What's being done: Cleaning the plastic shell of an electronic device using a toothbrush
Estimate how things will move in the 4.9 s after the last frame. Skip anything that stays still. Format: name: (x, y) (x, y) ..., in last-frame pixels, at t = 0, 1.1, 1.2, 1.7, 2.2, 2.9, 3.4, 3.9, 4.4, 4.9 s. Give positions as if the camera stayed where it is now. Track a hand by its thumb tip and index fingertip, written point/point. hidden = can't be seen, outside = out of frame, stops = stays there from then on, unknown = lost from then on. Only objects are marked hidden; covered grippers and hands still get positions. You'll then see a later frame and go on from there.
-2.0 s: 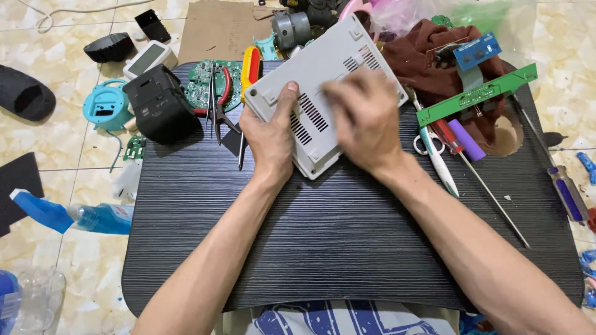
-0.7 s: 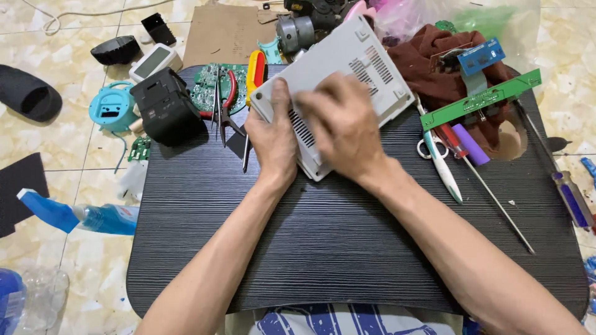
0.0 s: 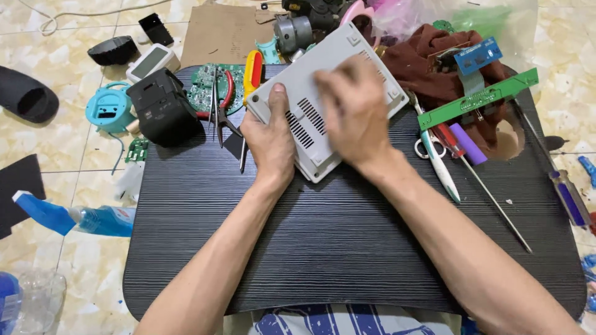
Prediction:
right hand: (320, 81)/(318, 77) (328, 61)/(326, 58) (292, 86)/(292, 79) (310, 57)/(308, 53) (319, 59)/(312, 54) (320, 99)/(313, 97) (339, 70)/(338, 64) (328, 77)/(324, 72) (303, 85)/(306, 79) (328, 62)/(326, 59)

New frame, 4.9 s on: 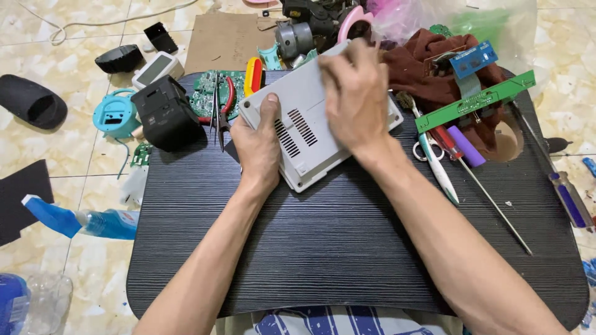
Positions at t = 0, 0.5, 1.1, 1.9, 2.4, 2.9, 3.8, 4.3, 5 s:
light gray vented plastic shell: (319, 114) (318, 113) (312, 102) (306, 93) (305, 84) (303, 81) (302, 73) (302, 75) (303, 80)
small dark piece of sandpaper: hidden hidden (367, 89) (359, 103) hidden hidden hidden hidden hidden
left hand: (272, 96)/(278, 101) (270, 95)/(277, 98) (250, 78)/(282, 67) (312, 99)/(277, 91) (307, 96)/(279, 91) (314, 93)/(296, 87) (317, 91)/(291, 83) (315, 91)/(300, 88) (318, 89)/(295, 92)
right hand: (326, 68)/(325, 65) (322, 91)/(317, 87) (382, 84)/(379, 88) (370, 103)/(365, 103) (346, 121)/(346, 117) (343, 120)/(342, 114) (338, 122)/(333, 114) stops

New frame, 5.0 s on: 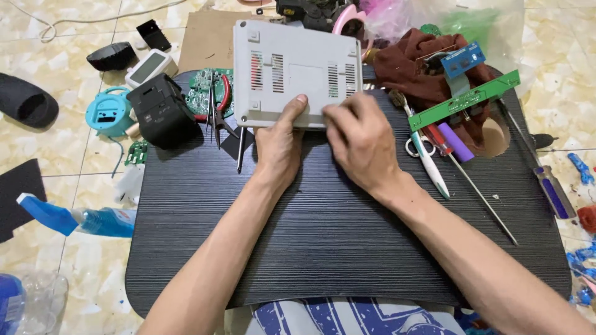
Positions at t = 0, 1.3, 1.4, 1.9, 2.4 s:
right hand: (329, 118)/(326, 114) (316, 119)/(312, 118) (328, 105)/(326, 105) (327, 102)/(322, 101) (315, 120)/(311, 117)

